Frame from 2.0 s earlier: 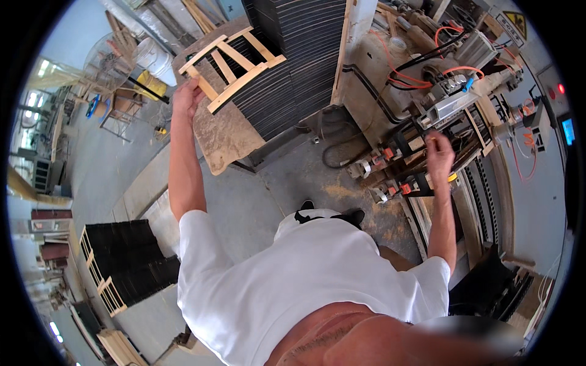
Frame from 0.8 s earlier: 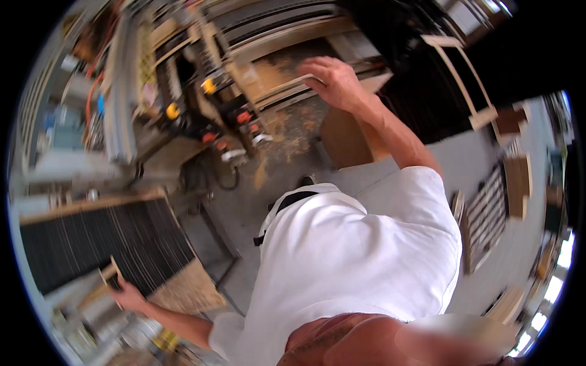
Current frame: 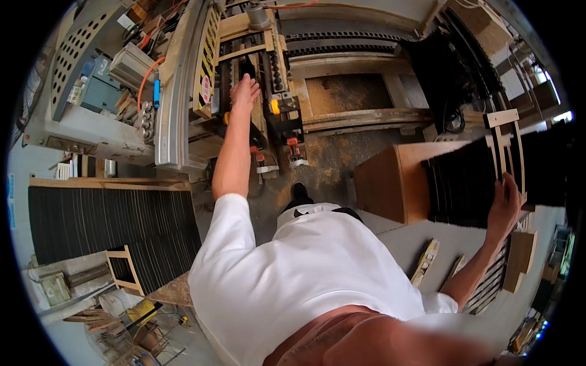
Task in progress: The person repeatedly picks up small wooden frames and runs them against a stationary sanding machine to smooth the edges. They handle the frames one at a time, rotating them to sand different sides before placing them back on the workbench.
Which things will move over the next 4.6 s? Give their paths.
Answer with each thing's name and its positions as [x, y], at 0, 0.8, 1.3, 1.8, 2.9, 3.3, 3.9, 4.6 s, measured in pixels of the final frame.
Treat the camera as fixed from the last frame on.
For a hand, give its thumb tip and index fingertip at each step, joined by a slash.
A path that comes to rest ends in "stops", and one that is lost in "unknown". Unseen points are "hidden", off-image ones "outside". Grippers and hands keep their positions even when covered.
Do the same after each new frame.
small wooden frame: [244, 44] [252, 102] [247, 166] [245, 180] [159, 294] [129, 270] [123, 277] [121, 271]
small wooden frame: [506, 157] [265, 58] [241, 52] [238, 49] [229, 52] [243, 44] stops
left hand: [247, 75]/[247, 78] [248, 120]/[251, 117] [250, 189]/[250, 185] [250, 199]/[249, 197] [164, 317]/[164, 309] [126, 289]/[129, 286] [136, 262]/[126, 260] [187, 207]/[183, 201]
right hand: [500, 182]/[506, 173] [276, 74]/[270, 67] [253, 62]/[246, 59] [250, 56]/[247, 56] [228, 57]/[225, 50] [238, 156]/[233, 153] [275, 176]/[273, 170] [479, 162]/[488, 154]

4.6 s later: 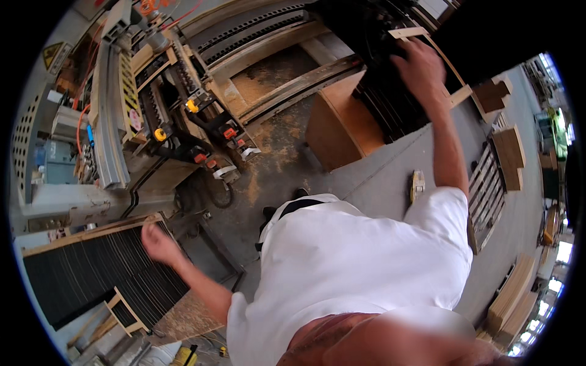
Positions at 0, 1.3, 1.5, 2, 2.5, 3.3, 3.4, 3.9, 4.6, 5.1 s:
small wooden frame: [153, 66] [174, 105] [185, 134] [195, 175] [198, 184] [160, 273] [160, 316] [130, 312] [121, 314] [121, 314]
small wooden frame: [432, 66] [186, 68] [163, 83] [154, 75] [154, 75] [156, 66] [150, 73] stops
left hand: [151, 226]/[147, 223] [179, 118]/[184, 115] [192, 155]/[196, 151] [206, 191]/[208, 189] [206, 197]/[209, 196] [184, 285]/[182, 283] [176, 335]/[175, 330] [135, 331]/[138, 327] [134, 304]/[126, 306] [135, 245]/[130, 244]
right hand: [397, 58]/[402, 46] [194, 73]/[187, 70] [173, 88]/[166, 87] [166, 76]/[159, 77] [164, 74]/[159, 77] [161, 69]/[156, 68] [143, 83]/[139, 80] [185, 167]/[182, 166] [250, 155]/[248, 151] [366, 56]/[367, 40]

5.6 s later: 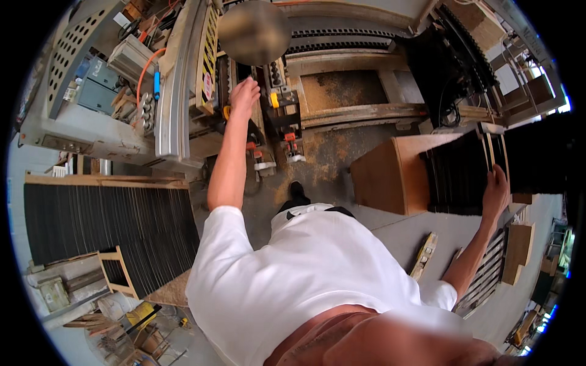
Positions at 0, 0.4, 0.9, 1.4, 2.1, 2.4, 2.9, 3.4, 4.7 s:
small wooden frame: [241, 41] [241, 42] [251, 99] [239, 178] [240, 189] [239, 191] [212, 224] [133, 303] [113, 280]
small wooden frame: [495, 163] [436, 85] [271, 50] [240, 53] [237, 42] [236, 42] [238, 38] [243, 41] [243, 41]
left hand: [250, 78]/[251, 80] [237, 46]/[240, 52] [251, 113]/[253, 110] [243, 196]/[243, 193] [243, 199]/[245, 198] [243, 201]/[244, 200] [230, 242]/[222, 239] [137, 323]/[138, 317] [122, 271]/[110, 273]
right hand: [492, 171]/[496, 163] [440, 125]/[441, 113] [280, 66]/[273, 61] [248, 66]/[239, 63] [247, 53]/[240, 51] [248, 52]/[239, 50] [249, 46]/[243, 43] [213, 124]/[209, 119] [369, 158]/[369, 145]

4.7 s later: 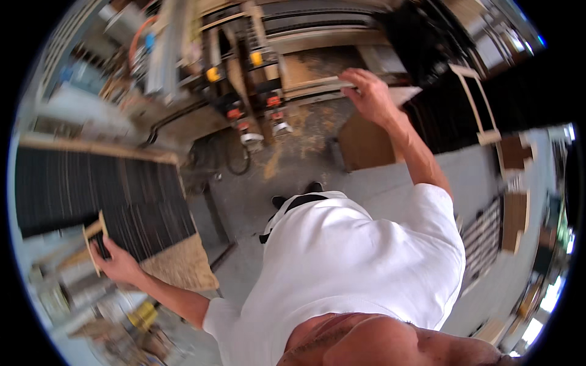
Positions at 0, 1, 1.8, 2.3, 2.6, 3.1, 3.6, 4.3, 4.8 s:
small wooden frame: [96, 243] [95, 232] [95, 232] [95, 232] [95, 232] [95, 232] [95, 232] hidden hidden
small wooden frame: [224, 13] [224, 13] [235, 78] [234, 123] [236, 134] [233, 138] [172, 195] [105, 240] [97, 247]
small wooden frame: [476, 103] [442, 42] [225, 27] [219, 17] [218, 17] [218, 17] [220, 17] stops
left hand: [106, 233]/[94, 238] [222, 30]/[225, 37] [236, 99]/[237, 95] [239, 143]/[239, 142] [239, 150]/[239, 150] [239, 152]/[237, 153] [191, 222]/[185, 223] [102, 263]/[110, 265] [113, 240]/[103, 240]
right hand: [348, 89]/[347, 77] [446, 72]/[447, 63] [240, 37]/[231, 34] [233, 25]/[230, 25] [232, 23]/[228, 24] [232, 24]/[225, 24] [234, 19]/[228, 19] [237, 101]/[235, 99] [271, 119]/[270, 116]

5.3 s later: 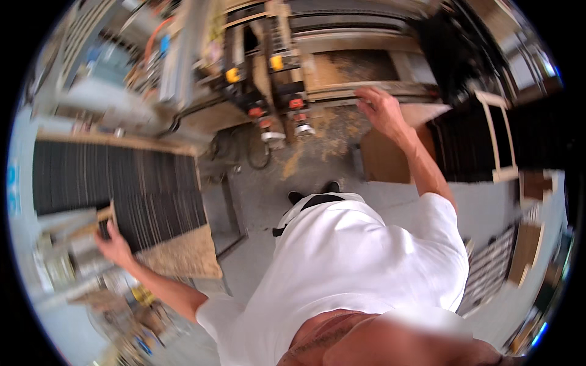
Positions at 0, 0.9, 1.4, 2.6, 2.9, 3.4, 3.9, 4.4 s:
small wooden frame: [249, 11] [249, 11] [253, 34] [247, 137] [246, 145] [209, 169] [125, 263] [113, 227]
small wooden frame: [497, 135] [484, 94] [313, 12] [241, 16] [241, 15] [245, 13] stops
left hand: [110, 220]/[98, 226] [249, 29]/[251, 35] [254, 45]/[258, 44] [250, 152]/[252, 152] [252, 157]/[253, 157] [226, 190]/[221, 188] [128, 285]/[129, 279] [108, 248]/[115, 247]
right hand: [364, 103]/[362, 94] [477, 110]/[482, 98] [318, 31]/[314, 24] [249, 26]/[244, 24] [249, 27]/[243, 23] [251, 23]/[247, 20] [219, 47]/[217, 44] [263, 121]/[261, 118]

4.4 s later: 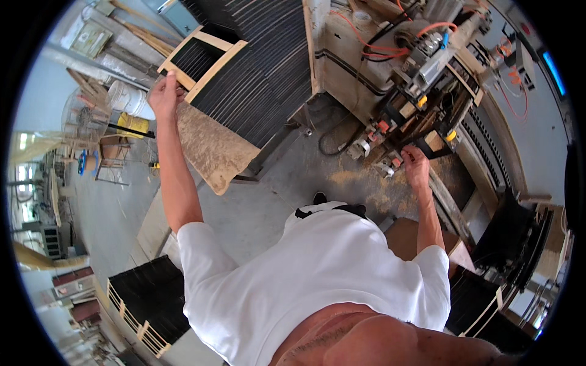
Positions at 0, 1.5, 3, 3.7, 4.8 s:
small wooden frame: [463, 78] [463, 78] [408, 140] [369, 150] [173, 96]
small wooden frame: [483, 316] [481, 318] [454, 76] [455, 69] [461, 75]
left hand: [173, 72]/[177, 79] [434, 122]/[433, 116] [390, 152]/[391, 146] [359, 158]/[357, 155] [146, 115]/[153, 110]
right hand: [405, 153]/[405, 149] [472, 318]/[478, 318] [454, 90]/[452, 82] [456, 84]/[454, 78] [439, 97]/[439, 92]

